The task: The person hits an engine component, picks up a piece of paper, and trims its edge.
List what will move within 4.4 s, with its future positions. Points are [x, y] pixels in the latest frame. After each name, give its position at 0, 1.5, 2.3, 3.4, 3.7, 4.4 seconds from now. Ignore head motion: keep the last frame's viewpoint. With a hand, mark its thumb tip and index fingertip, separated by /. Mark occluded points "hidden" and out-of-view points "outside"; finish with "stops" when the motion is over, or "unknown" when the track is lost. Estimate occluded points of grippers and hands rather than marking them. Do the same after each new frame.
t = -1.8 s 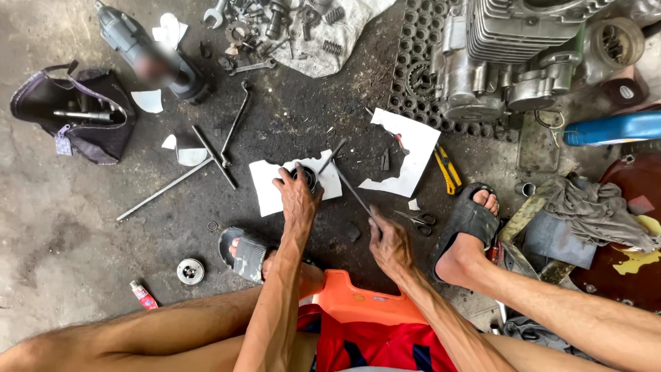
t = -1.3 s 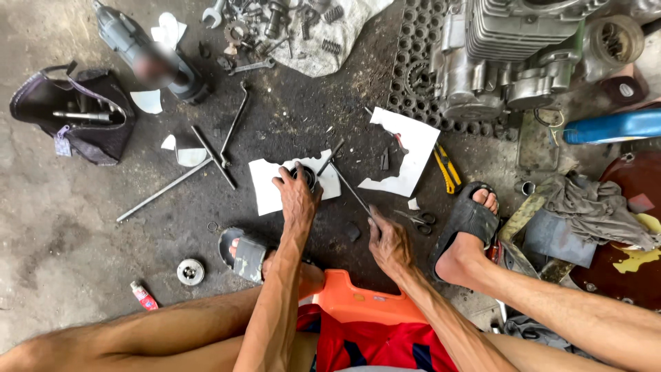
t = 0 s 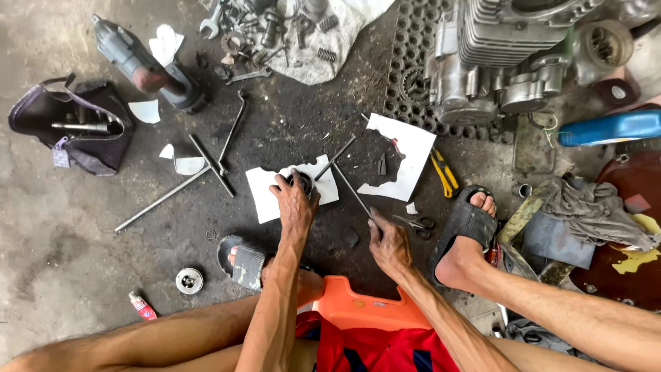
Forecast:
dark T-handle socket wrench: [349, 186] [360, 167] [349, 139] stops
white gasket paper with round hole: [272, 192] [269, 188] [281, 184] [240, 137] [269, 112] [440, 120]
black-handled scissors: [417, 225] [417, 225] [417, 225] [417, 225] [418, 231] outside
left hand: [317, 191]/[295, 167] [311, 192]/[290, 167] [277, 186]/[270, 204] [234, 143]/[241, 154] [242, 119]/[253, 121] [390, 134]/[397, 93]
right hand: [372, 221]/[370, 208] [375, 202]/[371, 192] [317, 173]/[330, 158] [418, 185]/[421, 182] [418, 232]/[427, 210] [585, 202]/[577, 158]

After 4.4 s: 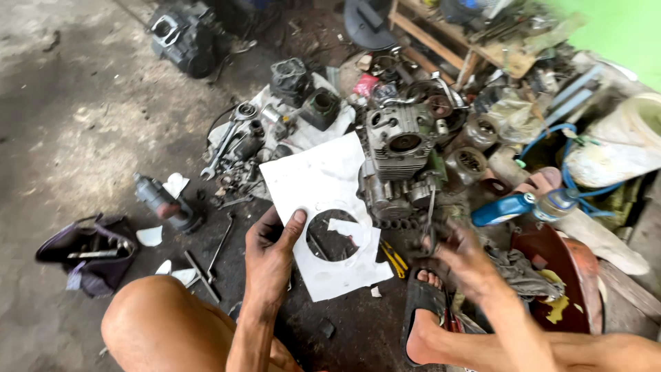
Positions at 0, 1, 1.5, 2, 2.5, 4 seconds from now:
white gasket paper with round hole: [323, 207] [322, 216] [316, 217] [318, 220] [316, 218] [325, 225]
black-handled scissors: [430, 225] [377, 235] [354, 232] [357, 243] [355, 243] [349, 231]
left hand: [302, 212]/[308, 200] [318, 207]/[318, 218] [317, 210]/[319, 225] [316, 213]/[318, 228] [313, 213]/[317, 229] [323, 221]/[322, 239]
right hand: [424, 243]/[421, 224] [414, 266]/[376, 258] [377, 272]/[361, 256] [368, 285]/[366, 269] [373, 278]/[364, 260] [368, 266]/[355, 242]

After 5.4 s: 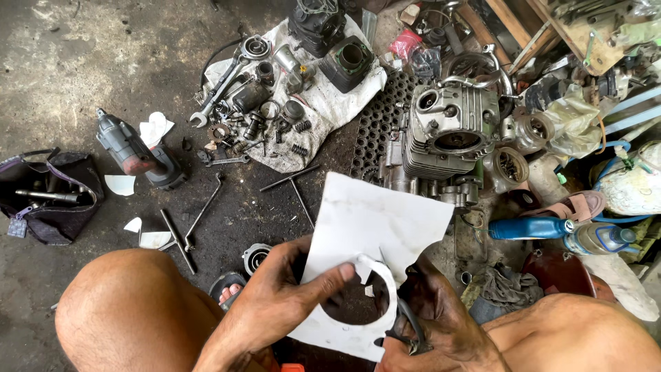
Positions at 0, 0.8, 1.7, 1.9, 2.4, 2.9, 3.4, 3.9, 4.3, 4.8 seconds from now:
white gasket paper with round hole: [367, 253] [369, 266] [367, 211] [365, 208] [359, 220] [344, 224] [345, 222] [343, 217] [350, 213] [350, 217]
black-handled scissors: [399, 300] [400, 308] [396, 263] [389, 265] [370, 265] [434, 290] [408, 276] [401, 273] [415, 274] [422, 279]
left hand: [352, 271]/[355, 273] [351, 262]/[339, 283] [340, 245]/[334, 243] [350, 253]/[334, 235] [364, 243]/[358, 222] [352, 249]/[356, 231] [366, 268]/[370, 248] [312, 245]/[314, 238] [299, 239]/[296, 219] [303, 240]/[305, 224]
right hand: [395, 322]/[375, 260] [394, 324]/[383, 277] [399, 289]/[383, 285] [386, 291]/[366, 288] [371, 289]/[372, 295] [450, 260]/[436, 310] [444, 318]/[393, 261] [401, 309]/[388, 275] [420, 310]/[402, 272] [428, 309]/[420, 278]

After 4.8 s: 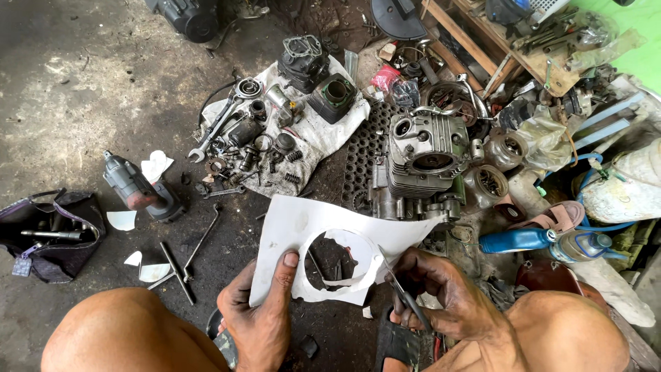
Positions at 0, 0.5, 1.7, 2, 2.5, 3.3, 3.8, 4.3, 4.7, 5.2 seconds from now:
white gasket paper with round hole: [330, 236] [334, 232] [326, 229] [327, 230] [329, 230] [324, 242] [324, 241] [324, 250] [324, 254] [324, 261]
black-handled scissors: [398, 287] [398, 286] [387, 287] [390, 283] [390, 282] [392, 293] [385, 288] [388, 293] [386, 296] [385, 301]
left hand: [289, 257]/[292, 244] [295, 257]/[300, 265] [292, 246]/[283, 262] [299, 248]/[285, 267] [299, 248]/[285, 267] [308, 260]/[307, 257] [302, 251]/[304, 228] [304, 253]/[299, 220] [307, 258]/[305, 224] [307, 260]/[308, 228]
right hand: [402, 314]/[398, 288] [398, 317]/[391, 291] [396, 321]/[384, 291] [393, 317]/[382, 286] [389, 311]/[380, 286] [385, 319]/[384, 290] [384, 319]/[383, 292] [384, 320]/[385, 292] [383, 329]/[384, 294] [383, 325]/[388, 302]

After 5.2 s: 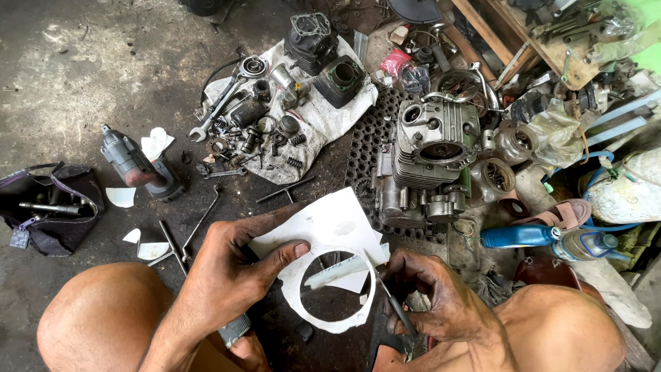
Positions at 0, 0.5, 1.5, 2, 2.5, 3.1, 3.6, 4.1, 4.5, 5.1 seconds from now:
white gasket paper with round hole: [326, 248] [326, 252] [329, 254] [348, 246] [366, 227] [364, 236] [360, 237] [357, 240] [357, 244] [332, 163]
black-handled scissors: [386, 291] [384, 294] [380, 293] [384, 291] [389, 270] [382, 275] [379, 276] [376, 273] [382, 282] [414, 254]
left hand: [309, 246]/[310, 213] [313, 246]/[321, 213] [312, 231]/[300, 243] [344, 220]/[340, 204] [361, 202]/[355, 199] [361, 205]/[318, 232] [353, 200]/[310, 229] [351, 202]/[307, 230] [357, 206]/[312, 236] [301, 169]/[297, 166]
right hand: [384, 316]/[389, 292] [380, 328]/[388, 295] [380, 328]/[385, 272] [378, 314]/[367, 243] [390, 303]/[386, 222] [386, 306]/[384, 225] [374, 303]/[378, 228] [369, 298]/[367, 233] [374, 295]/[373, 225] [403, 283]/[407, 241]

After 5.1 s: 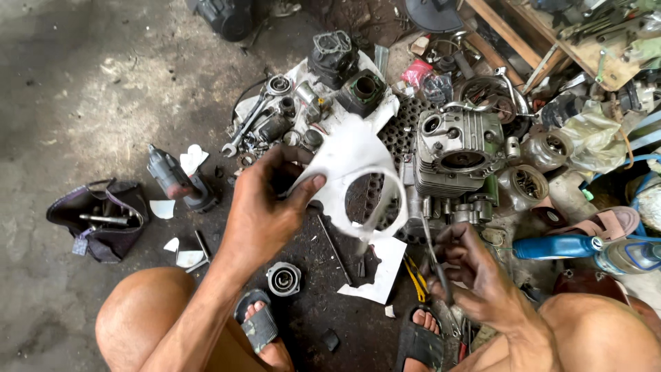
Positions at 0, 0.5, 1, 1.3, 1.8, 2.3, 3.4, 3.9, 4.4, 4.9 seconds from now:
white gasket paper with round hole: [351, 176] [392, 193] [392, 204] [392, 206] [391, 207] [391, 203] [399, 204] [399, 205] [397, 210] [396, 215]
black-handled scissors: [436, 262] [411, 286] [418, 292] [420, 294] [415, 297] [410, 291] [411, 282] [413, 280] [409, 280] [407, 281]
left hand: [322, 182]/[319, 179] [369, 214]/[354, 220] [374, 220]/[373, 212] [376, 223]/[366, 227] [373, 226]/[364, 229] [374, 222]/[358, 229] [384, 228]/[374, 231] [386, 229]/[377, 228] [387, 234]/[366, 225] [384, 239]/[373, 216]
right hand: [426, 292]/[429, 250] [415, 322]/[406, 271] [422, 321]/[408, 261] [440, 307]/[413, 302] [427, 313]/[418, 278] [409, 314]/[406, 295] [408, 311]/[403, 281] [418, 305]/[410, 248] [413, 304]/[420, 229] [414, 306]/[415, 233]

